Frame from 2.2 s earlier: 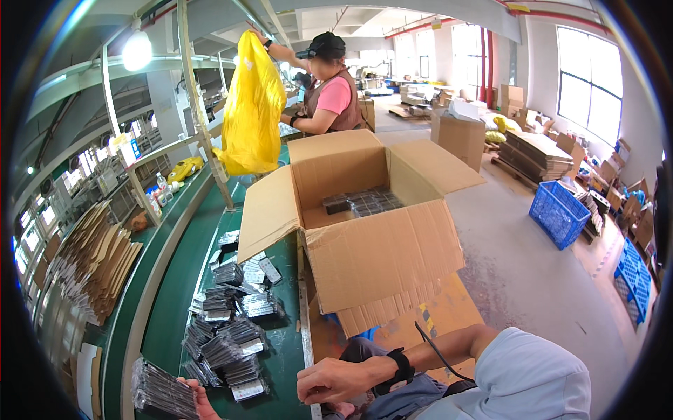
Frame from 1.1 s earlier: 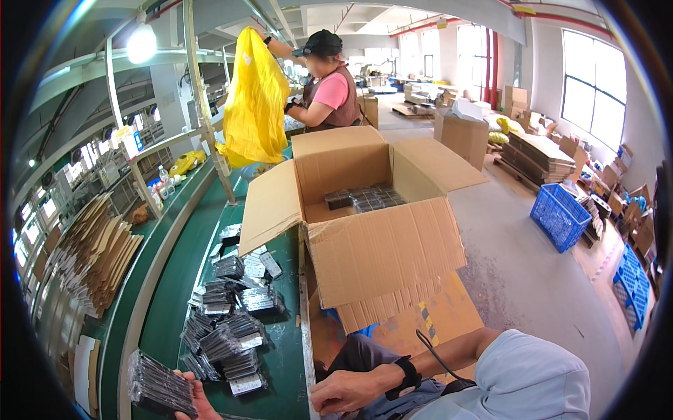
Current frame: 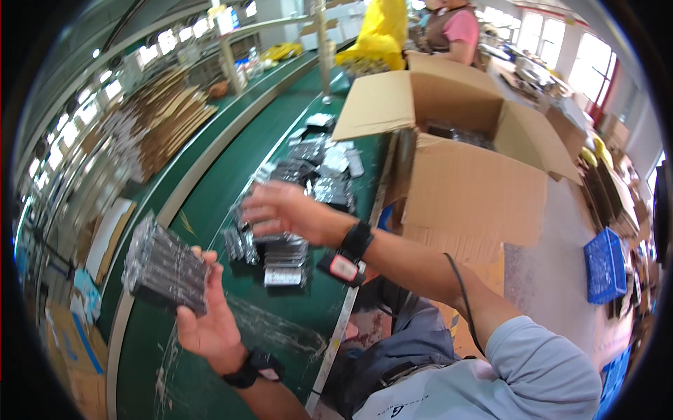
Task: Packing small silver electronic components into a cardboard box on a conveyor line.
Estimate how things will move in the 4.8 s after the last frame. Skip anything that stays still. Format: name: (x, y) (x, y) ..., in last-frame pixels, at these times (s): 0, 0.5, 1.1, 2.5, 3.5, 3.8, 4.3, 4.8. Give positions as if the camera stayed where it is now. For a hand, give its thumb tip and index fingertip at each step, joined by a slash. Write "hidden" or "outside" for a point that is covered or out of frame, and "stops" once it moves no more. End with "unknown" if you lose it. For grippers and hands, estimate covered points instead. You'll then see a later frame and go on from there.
stack of plastic-wrapped small remotes: (166, 268) (202, 242) (275, 190) (286, 185) stops
left hand: (179, 305)/(178, 249) (230, 269)/(198, 230) (266, 212)/(264, 177) (251, 418)/(262, 392) (326, 404)/(333, 382) (381, 381)/(361, 375) (416, 332)/(415, 321) (402, 322)/(397, 302)
right hand: (264, 218)/(257, 213) (382, 342)/(378, 341) (393, 351)/(389, 348) (401, 310)/(408, 307) stops

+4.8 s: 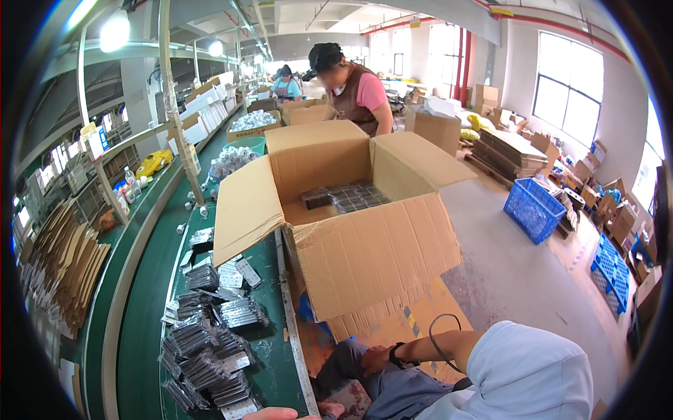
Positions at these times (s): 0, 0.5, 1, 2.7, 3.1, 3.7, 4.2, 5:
right hand: (366, 377)/(372, 369) (366, 377)/(373, 369) (366, 377)/(373, 370) (367, 379)/(373, 372) (361, 382)/(366, 375) (363, 379)/(369, 371) (364, 380)/(367, 372) (107, 269)/(105, 258)

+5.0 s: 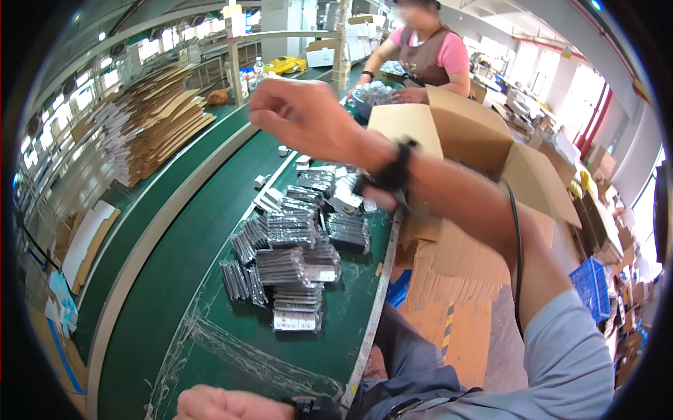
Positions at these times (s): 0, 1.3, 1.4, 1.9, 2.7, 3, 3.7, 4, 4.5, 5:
stack of plastic-wrapped small remotes: (452, 167) (452, 167) (452, 167) (452, 167) (452, 167) (452, 167) (445, 169) (449, 165) (417, 174) (278, 285)
small white lamp socket: (283, 150) (314, 149) (320, 147) (335, 132) hidden hidden hidden hidden hidden hidden
right hand: (256, 120)/(256, 109) (315, 151)/(309, 146) (320, 147)/(314, 142) (333, 133)/(324, 129) (421, 95)/(417, 88) (478, 167)/(473, 159) (450, 183)/(448, 167) (453, 178)/(452, 162) (442, 212)/(415, 171) (309, 300)/(283, 266)

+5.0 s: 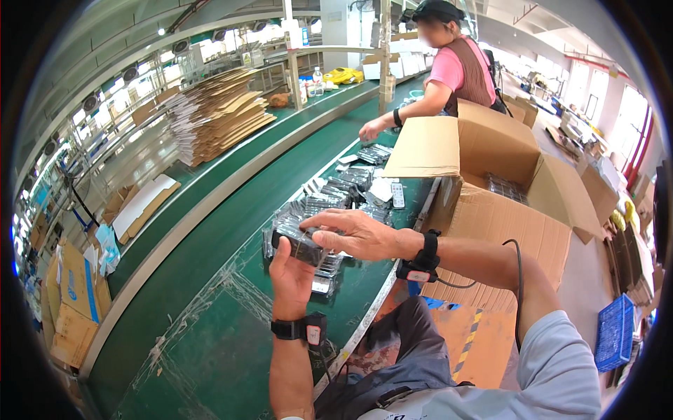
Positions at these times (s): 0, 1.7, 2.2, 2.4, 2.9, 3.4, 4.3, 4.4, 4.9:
stack of plastic-wrapped small remotes: (300, 238) (267, 230) (370, 193) (373, 186) (379, 187) stops
left hand: (280, 239)/(300, 223) (280, 234)/(254, 205) (361, 215)/(378, 189) (363, 208)/(383, 184) (362, 201)/(381, 174) (399, 312)/(400, 302) (424, 207)/(432, 172) (466, 213)/(476, 179) (456, 250)/(478, 208)
right hand: (317, 245)/(305, 222) (389, 363)/(386, 360) (400, 371)/(394, 367) (402, 358)/(398, 356) (407, 349)/(403, 346) (401, 303)/(398, 302) (558, 155)/(560, 146) (541, 147)/(539, 141) (516, 199)/(515, 193)

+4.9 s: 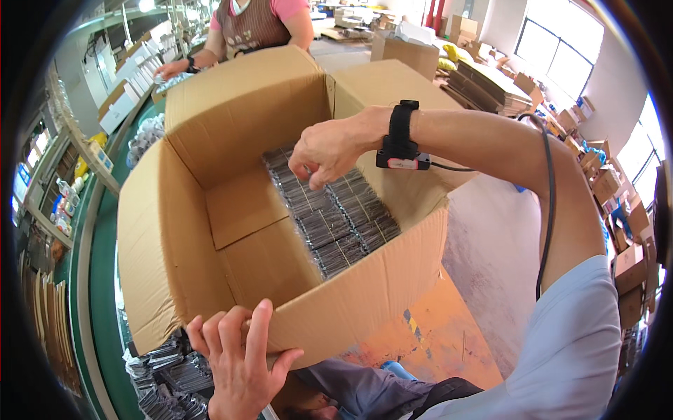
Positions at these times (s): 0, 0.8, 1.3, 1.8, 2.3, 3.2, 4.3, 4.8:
stack of plastic-wrapped small remotes: (340, 256) (340, 256) (342, 270) (325, 273) (318, 284) (168, 238) hidden hidden
left hand: (291, 358)/(262, 305) (300, 355)/(269, 319) (295, 358)/(269, 314) (301, 355)/(275, 315) (297, 354)/(267, 311) (289, 342)/(243, 285) unknown
right hand: (317, 188)/(310, 175) (348, 255)/(317, 280) (343, 263)/(329, 281) (302, 268)/(276, 269) (321, 291)/(303, 271) (209, 257)/(150, 195) outside outside

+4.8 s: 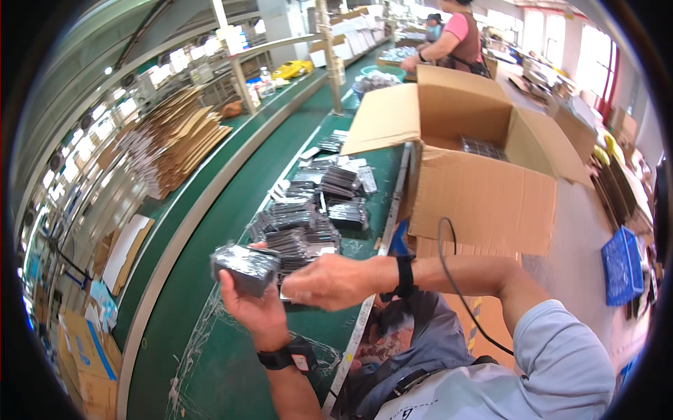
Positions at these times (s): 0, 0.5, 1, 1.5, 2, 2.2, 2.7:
stack of plastic-wrapped small remotes: (246, 268) (236, 257) (264, 258) (271, 294) stops
left hand: (220, 271)/(235, 247) (227, 262)/(209, 246) (257, 279)/(244, 243) (261, 306)/(279, 273) (354, 329)/(357, 322) (339, 336)/(343, 334) (87, 325)/(52, 289)
right hand: (302, 301)/(300, 293) (389, 364)/(388, 360) (407, 367)/(403, 363) (389, 359)/(386, 356) (362, 327)/(358, 325) (357, 334)/(350, 331) (475, 281)/(472, 246)

